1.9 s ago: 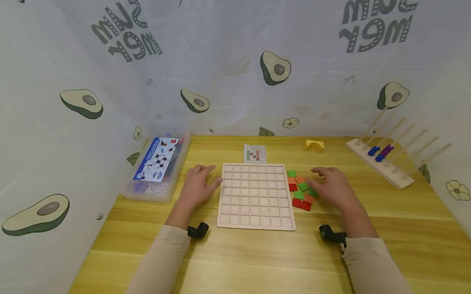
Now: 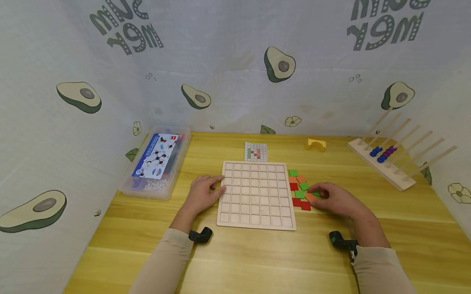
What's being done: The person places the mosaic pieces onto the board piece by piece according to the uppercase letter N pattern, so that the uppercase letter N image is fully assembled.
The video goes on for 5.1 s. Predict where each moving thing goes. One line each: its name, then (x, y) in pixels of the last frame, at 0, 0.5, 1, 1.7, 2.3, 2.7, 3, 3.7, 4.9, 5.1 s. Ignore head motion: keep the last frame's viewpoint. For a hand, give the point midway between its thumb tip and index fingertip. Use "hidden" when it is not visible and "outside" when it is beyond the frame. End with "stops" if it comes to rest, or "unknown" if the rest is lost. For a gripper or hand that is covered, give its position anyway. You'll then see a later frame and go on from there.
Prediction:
orange square tile: (311, 198) (311, 198) (310, 193) (281, 185) (266, 184) stops
right hand: (318, 199) (320, 199) (318, 195) (290, 189) (275, 187) (273, 185) (273, 184) (282, 180) (310, 177) (310, 178)

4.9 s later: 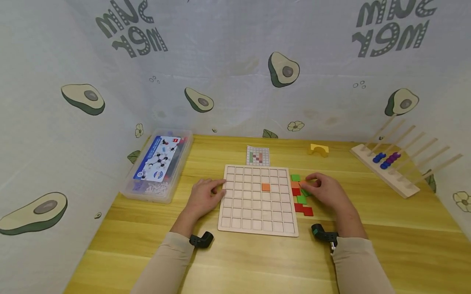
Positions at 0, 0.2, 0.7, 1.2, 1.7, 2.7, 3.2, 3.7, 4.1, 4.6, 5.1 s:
orange square tile: (303, 184) (303, 183) (304, 183) (305, 183) (305, 183) (281, 185) (269, 193) (266, 197) stops
right hand: (313, 183) (312, 183) (313, 183) (315, 184) (315, 185) (289, 188) (277, 194) (274, 198) (274, 197) (281, 194) (299, 188)

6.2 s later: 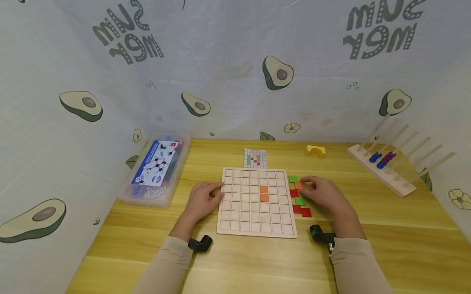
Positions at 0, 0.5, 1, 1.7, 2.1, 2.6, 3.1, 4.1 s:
orange square tile: (298, 185) (299, 185) (298, 186) (289, 186) (275, 192) (266, 202) (265, 207) (264, 206)
right hand: (310, 187) (309, 188) (310, 189) (299, 189) (285, 195) (277, 206) (275, 209) (293, 195)

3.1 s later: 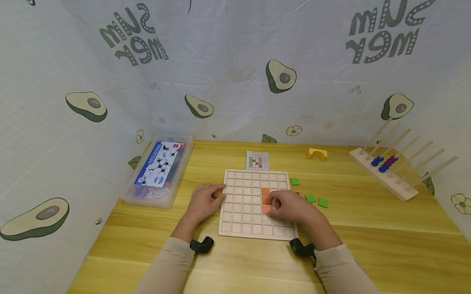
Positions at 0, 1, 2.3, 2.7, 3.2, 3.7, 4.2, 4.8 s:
red square tile: (308, 215) (308, 215) (308, 215) (307, 215) (308, 213) (286, 214) (271, 218) (267, 218)
right hand: (277, 212) (295, 197) (319, 218) (320, 219) (319, 216) (298, 218) (284, 223) (280, 223)

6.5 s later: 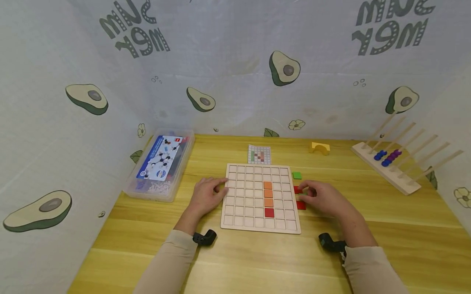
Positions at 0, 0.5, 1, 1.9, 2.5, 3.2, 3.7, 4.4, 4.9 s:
red square tile: (301, 205) (300, 204) (301, 204) (299, 200) (274, 201) (260, 202) stops
right hand: (308, 197) (307, 206) (307, 208) (305, 205) (281, 206) (266, 207) (268, 206) (291, 193) (307, 190)

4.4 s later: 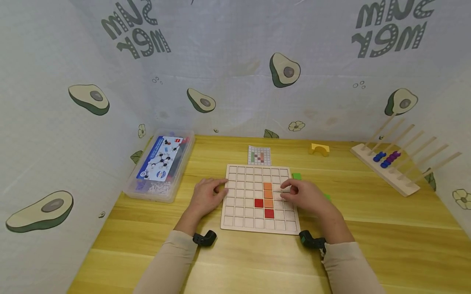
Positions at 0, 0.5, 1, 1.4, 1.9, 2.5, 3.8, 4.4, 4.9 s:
right hand: (291, 194) (307, 191) (313, 191) (310, 194) (308, 193) (310, 194) (303, 193) (309, 194) (310, 194)

